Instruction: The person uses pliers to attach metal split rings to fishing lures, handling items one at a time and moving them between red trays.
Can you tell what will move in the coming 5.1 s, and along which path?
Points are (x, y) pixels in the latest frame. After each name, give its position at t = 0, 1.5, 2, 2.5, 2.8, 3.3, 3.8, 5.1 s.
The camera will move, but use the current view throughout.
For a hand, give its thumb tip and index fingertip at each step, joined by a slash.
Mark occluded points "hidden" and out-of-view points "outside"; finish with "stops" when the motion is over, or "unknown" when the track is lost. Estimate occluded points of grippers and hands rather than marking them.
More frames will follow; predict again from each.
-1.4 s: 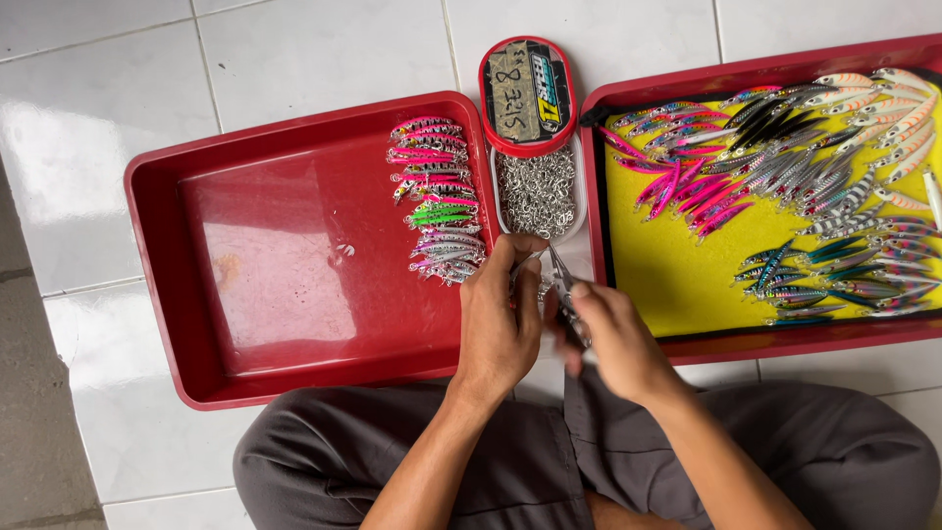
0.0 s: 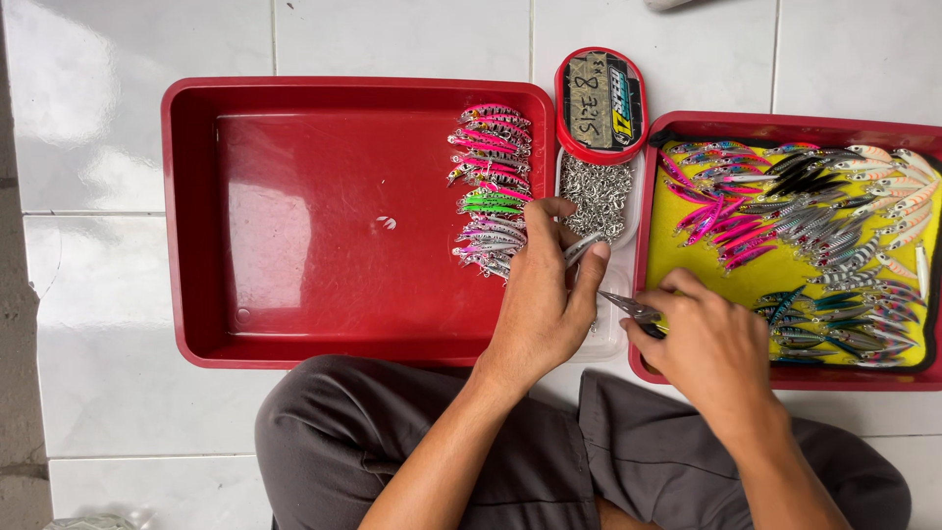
metal pliers with black handles: (636, 311) (691, 342) (689, 308) (692, 306) (690, 311) (695, 305) (661, 306) (609, 320)
silver-white fishing lure: (583, 247) (602, 269) (608, 277) (616, 280) (628, 300) (621, 285) (590, 291) (557, 281)
small metal split ring: hidden (631, 311) (636, 311) (638, 307) (658, 323) (657, 308) (638, 277) (617, 270)
left hand: (599, 247)/(577, 215) (632, 291)/(606, 222) (639, 295)/(613, 227) (649, 308)/(635, 229) (663, 323)/(661, 248) (660, 306)/(635, 234) (642, 284)/(607, 221) (619, 265)/(587, 229)
right hand: (627, 325)/(641, 306) (663, 383)/(651, 325) (631, 326)/(657, 310) (640, 318)/(660, 305) (650, 335)/(661, 318) (650, 324)/(668, 306) (642, 319)/(632, 305) (620, 322)/(578, 327)

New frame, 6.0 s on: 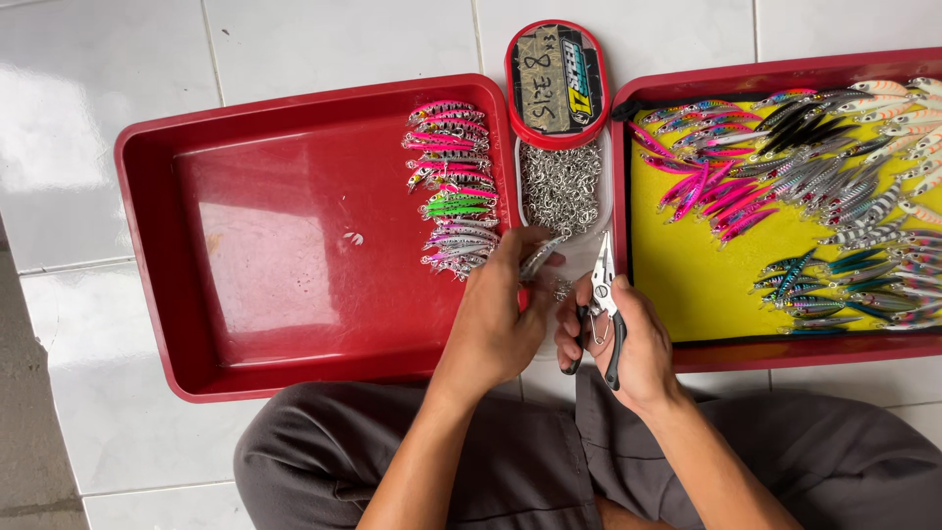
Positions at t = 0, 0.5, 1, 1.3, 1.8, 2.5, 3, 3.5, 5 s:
metal pliers with black handles: (601, 300) (598, 305) (607, 299) (605, 300) (582, 310) (580, 310) (581, 307) stops
silver-white fishing lure: (539, 256) (557, 234) (565, 239) (557, 237) stops
left hand: (544, 285)/(548, 240) (555, 257)/(559, 253) (558, 274)/(565, 258) (558, 276)/(561, 259) (572, 283)/(571, 261) (573, 283)/(574, 271) (562, 277)/(563, 273) (564, 275)/(567, 263) (562, 270)/(565, 254)
right hand: (618, 279)/(579, 299) (613, 287)/(572, 310) (620, 284)/(581, 305) (616, 288)/(579, 312) (588, 299)/(557, 331) (585, 300)/(552, 332) (592, 300)/(562, 336) (601, 299)/(579, 338) (595, 295)/(574, 325)

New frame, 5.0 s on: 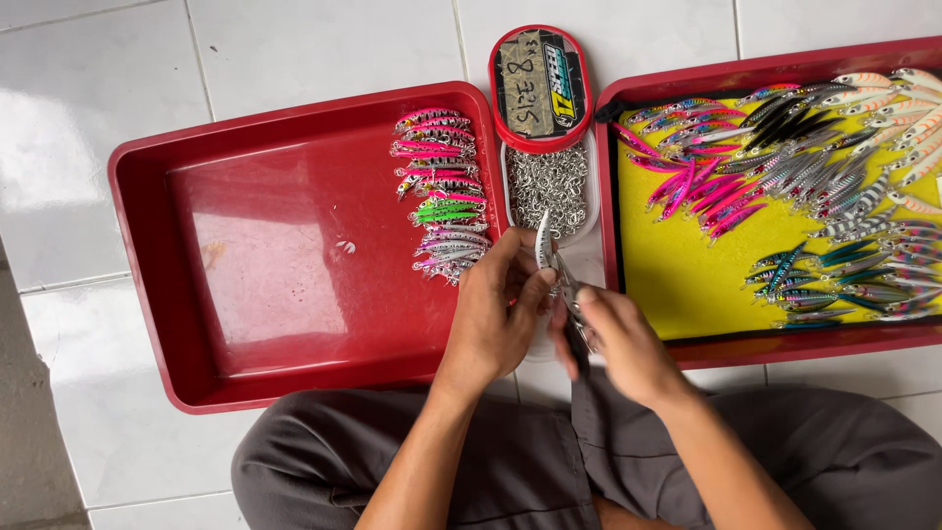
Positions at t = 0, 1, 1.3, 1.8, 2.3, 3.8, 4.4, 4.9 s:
metal pliers with black handles: (571, 302) (567, 287) (573, 307) (564, 283) (604, 254) (703, 247) (736, 218) (668, 233)
left hand: (550, 271)/(552, 254) (550, 274)/(554, 260) (551, 274)/(560, 258) (549, 273)/(557, 252) (417, 269)/(421, 261) (454, 275)/(414, 231) (470, 265)/(426, 224) (478, 261)/(434, 222)
right hand: (584, 294)/(566, 324) (577, 294)/(565, 321) (575, 294)/(557, 330) (572, 288)/(565, 333) (616, 272)/(591, 291) (678, 248)/(677, 244) (716, 222)/(731, 176) (663, 254)/(669, 198)

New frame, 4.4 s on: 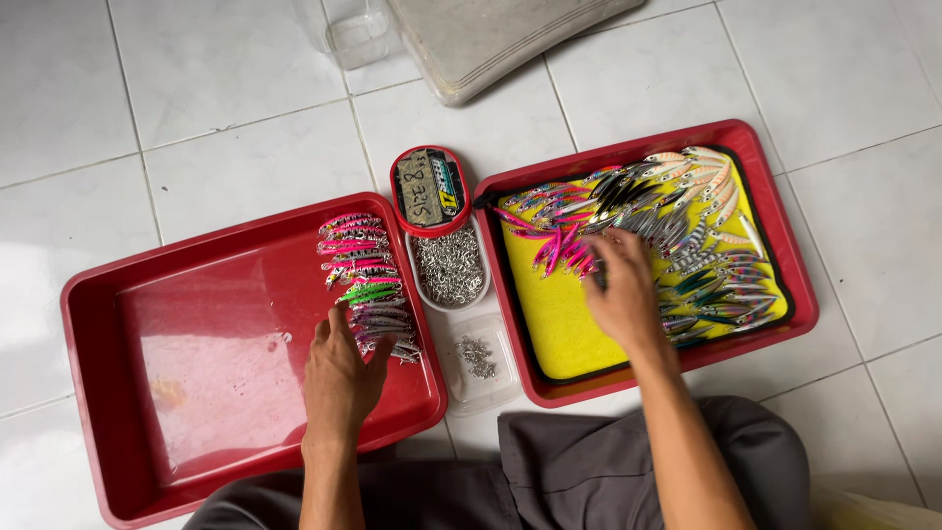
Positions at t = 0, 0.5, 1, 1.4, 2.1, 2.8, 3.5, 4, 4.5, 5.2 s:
metal pliers with black handles: (596, 269) (552, 289) (519, 250) (534, 322) (555, 331) (580, 316) (534, 327) (502, 356) (491, 353) (500, 338)
pink fishing lure: hidden hidden hidden hidden hidden hidden (466, 353) (390, 311) (385, 307) (380, 302)
bunch of magenta fishing lures: (567, 250) (578, 268) (557, 318) (571, 297) (540, 331) (513, 315) stops
small bunch of magenta fishing lures: (520, 225) (520, 225) (508, 216) (540, 336) (539, 337) (534, 331) hidden hidden hidden hidden
left hand: (389, 338)/(348, 309) (394, 333)/(354, 306) (398, 330)/(358, 305) (399, 328)/(359, 303) (401, 328)/(361, 304) (469, 343)/(452, 310) (493, 357)/(489, 332) (412, 311)/(375, 289) (392, 301)/(397, 280) (393, 302)/(399, 283)
right hand: (583, 275)/(584, 239) (554, 307)/(545, 261) (523, 275)/(507, 227) (544, 338)/(523, 301) (556, 353)/(552, 306) (566, 345)/(575, 323) (505, 333)/(520, 322) (505, 377)/(497, 340) (495, 363)/(493, 342) (502, 356)/(496, 332)

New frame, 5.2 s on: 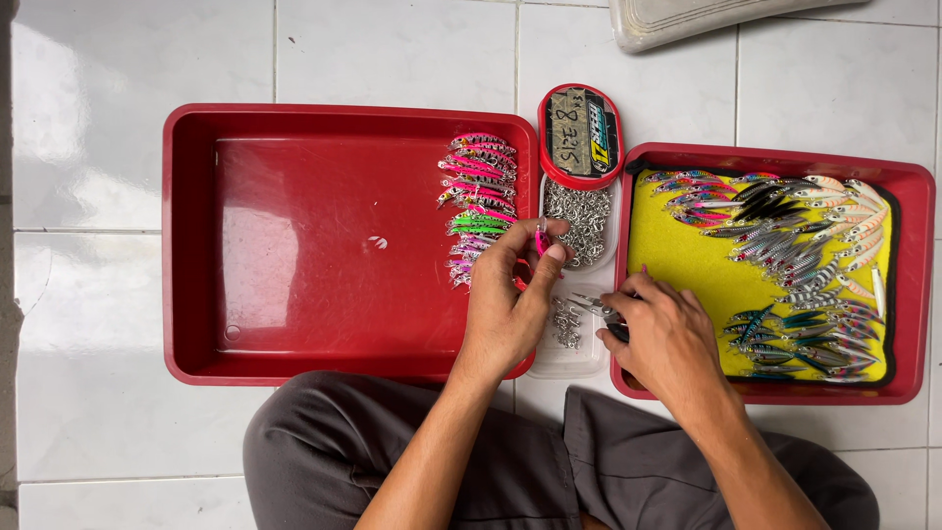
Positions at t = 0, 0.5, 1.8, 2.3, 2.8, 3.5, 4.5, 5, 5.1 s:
metal pliers with black handles: (606, 315) (595, 323) (592, 326) (611, 326) (625, 384) (658, 387) (662, 323) (670, 323) (672, 324)
pink fishing lure: (540, 243) (545, 248) (543, 256) (546, 253) (562, 278) (581, 307) (567, 292) (546, 295) (552, 299)
small metal split ring: hidden hidden hidden (577, 317) (572, 352) (611, 344) (615, 304) (614, 312) (615, 314)
left hand: (559, 248)/(567, 229) (561, 250)/(569, 232) (555, 260)/(577, 241) (552, 264)/(575, 248) (566, 291)/(585, 279) (615, 337)/(635, 317) (613, 314)/(615, 275) (613, 315)/(607, 277) (613, 324)/(610, 283)
right hand: (603, 333)/(603, 307) (589, 335)/(591, 317) (587, 343)/(594, 318) (594, 338)/(597, 325) (613, 363)/(622, 399) (662, 364)/(639, 397) (618, 314)/(635, 314) (622, 314)/(644, 315) (621, 312)/(645, 315)

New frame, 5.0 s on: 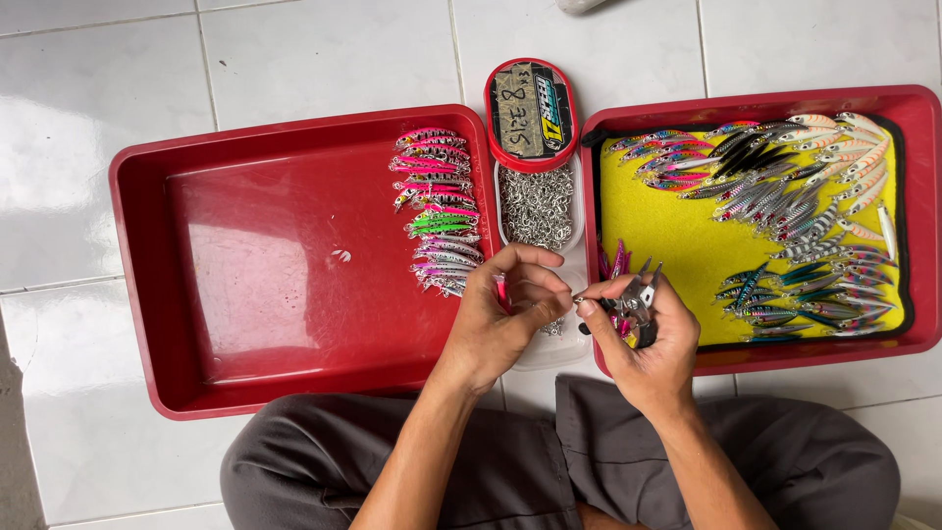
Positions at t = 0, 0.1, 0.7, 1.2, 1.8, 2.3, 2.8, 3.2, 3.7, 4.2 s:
metal pliers with black handles: (636, 303) (637, 305) (644, 341) (644, 315) (572, 333) (571, 336) (573, 333) (587, 310) (621, 288) (569, 311)
pink fishing lure: (502, 290) (509, 293) (511, 295) (501, 290) (496, 285) (497, 285) (499, 285) (532, 294) (556, 293) (551, 278)
left hand: (573, 303)/(564, 263) (575, 312)/(569, 268) (584, 312)/(577, 284) (578, 301)/(561, 257) (563, 287)/(555, 248) (564, 287)/(558, 251) (565, 289)/(557, 251) (536, 264)/(568, 258) (564, 296)/(575, 277) (553, 281)/(562, 266)
right hand: (585, 300)/(608, 298) (583, 298)/(608, 298) (589, 294)/(606, 313) (593, 311)/(601, 313) (582, 331)/(551, 350) (583, 329)/(549, 356) (583, 331)/(552, 357) (600, 295)/(566, 317) (625, 284)/(595, 303) (574, 308)/(549, 333)

